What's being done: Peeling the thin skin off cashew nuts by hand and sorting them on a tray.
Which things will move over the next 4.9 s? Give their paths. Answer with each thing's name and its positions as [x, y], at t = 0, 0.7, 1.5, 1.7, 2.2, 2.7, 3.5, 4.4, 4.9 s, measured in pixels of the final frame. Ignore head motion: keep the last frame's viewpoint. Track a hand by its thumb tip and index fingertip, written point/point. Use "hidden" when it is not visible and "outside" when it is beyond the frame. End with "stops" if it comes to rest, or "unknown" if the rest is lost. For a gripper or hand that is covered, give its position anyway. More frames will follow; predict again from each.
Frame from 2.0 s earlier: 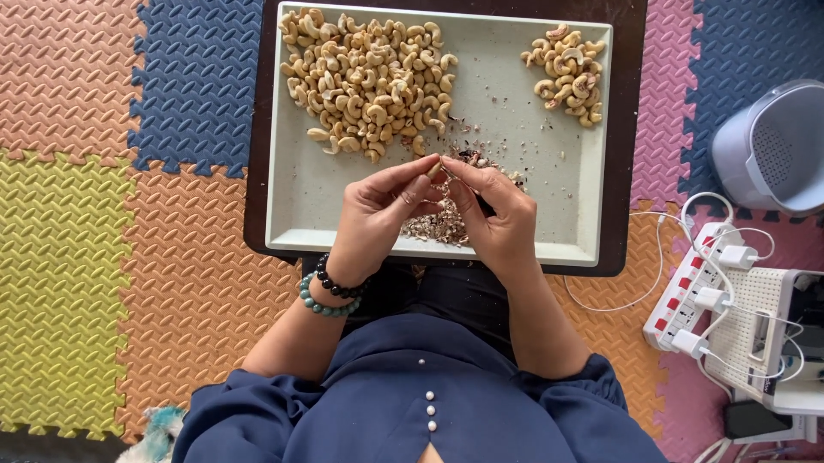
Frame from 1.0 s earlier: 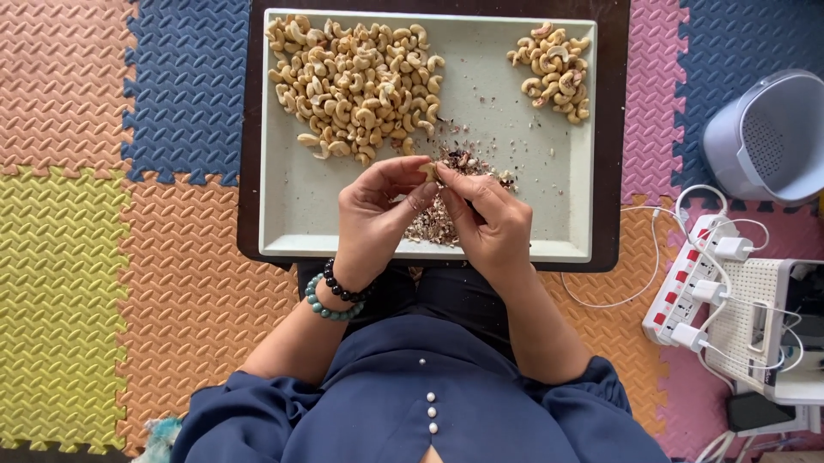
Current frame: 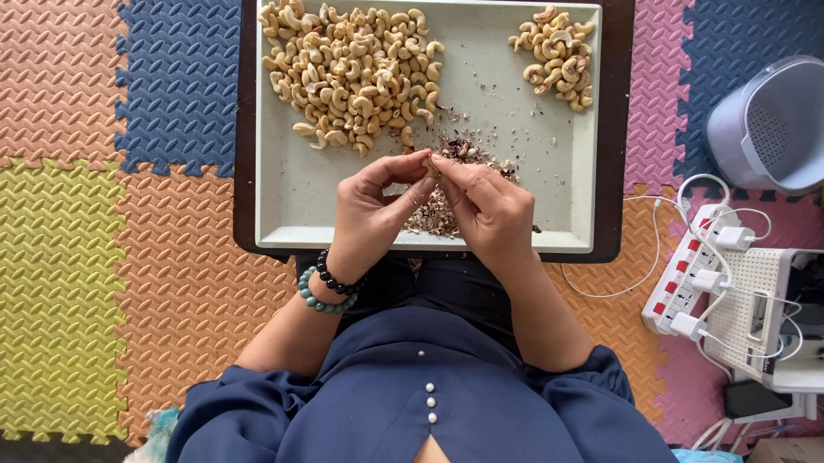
cashew nut: [430, 166] [431, 154] [388, 135] stops
cashew nut: hidden hidden hidden [451, 161] [437, 166] [438, 171] [427, 155] stops
small black-handled peeling knife: [474, 199] [487, 188] [592, 94] [499, 162] [487, 196] [484, 193] [491, 188] [484, 189] [478, 192]
left hand: [436, 183]/[427, 153] [429, 168]/[419, 141] [441, 168]/[448, 136] [441, 170]/[458, 146] [431, 178]/[430, 142] [431, 179]/[437, 156] [419, 165]/[426, 130] [422, 169]/[425, 137] [428, 172]/[428, 140]
right hand: [443, 175]/[433, 162] [456, 169]/[447, 158] [545, 75]/[567, 9] [454, 175]/[464, 110] [450, 178]/[447, 150] [444, 178]/[442, 154] [458, 166]/[452, 133] [454, 166]/[449, 148] [445, 167]/[438, 154]

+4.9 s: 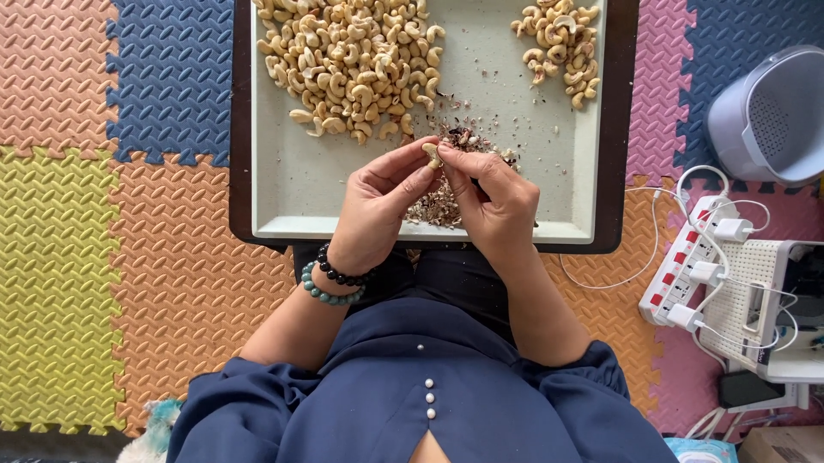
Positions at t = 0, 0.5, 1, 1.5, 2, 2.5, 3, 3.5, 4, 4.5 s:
cashew nut: [431, 154] [434, 161] [436, 168] [432, 156] [429, 154] [429, 156] [433, 164] [429, 169] stops
left hand: [429, 169]/[430, 137] [434, 177]/[433, 146] [431, 186]/[432, 157] [427, 172]/[424, 135] [427, 170]/[420, 134] [429, 176]/[423, 139] [433, 177]/[432, 147] [417, 170]/[422, 154] stops
right hand: [447, 165]/[440, 152] [449, 167]/[444, 157] [450, 175]/[443, 165] [444, 173]/[441, 155] [441, 170]/[438, 155] [446, 166]/[439, 157] [445, 178]/[444, 155] [437, 180]/[434, 164] [437, 183]/[434, 162] [441, 178]/[436, 158]

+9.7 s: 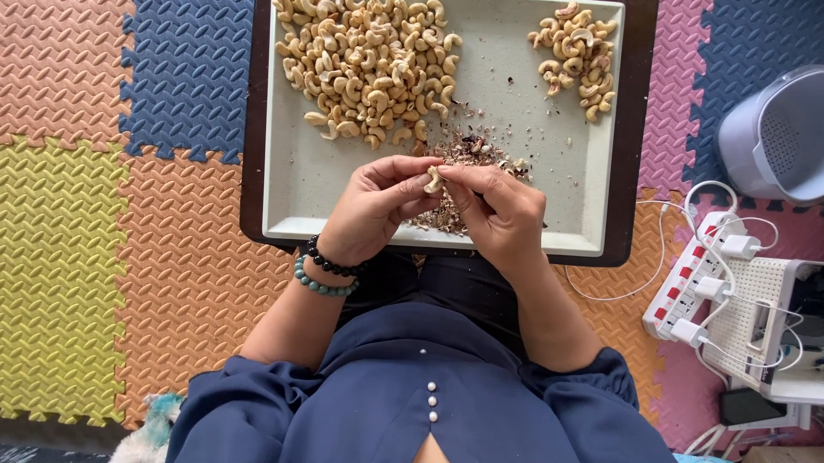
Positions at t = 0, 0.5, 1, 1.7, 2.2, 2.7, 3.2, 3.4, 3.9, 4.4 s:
left hand: [424, 178]/[431, 163] [420, 169]/[425, 151] [419, 174]/[429, 159] [416, 173]/[430, 152] [422, 171]/[431, 154] [417, 163]/[425, 147] [423, 162]/[430, 144] [425, 173]/[432, 155] [422, 169]/[433, 182] [423, 173]/[428, 171]

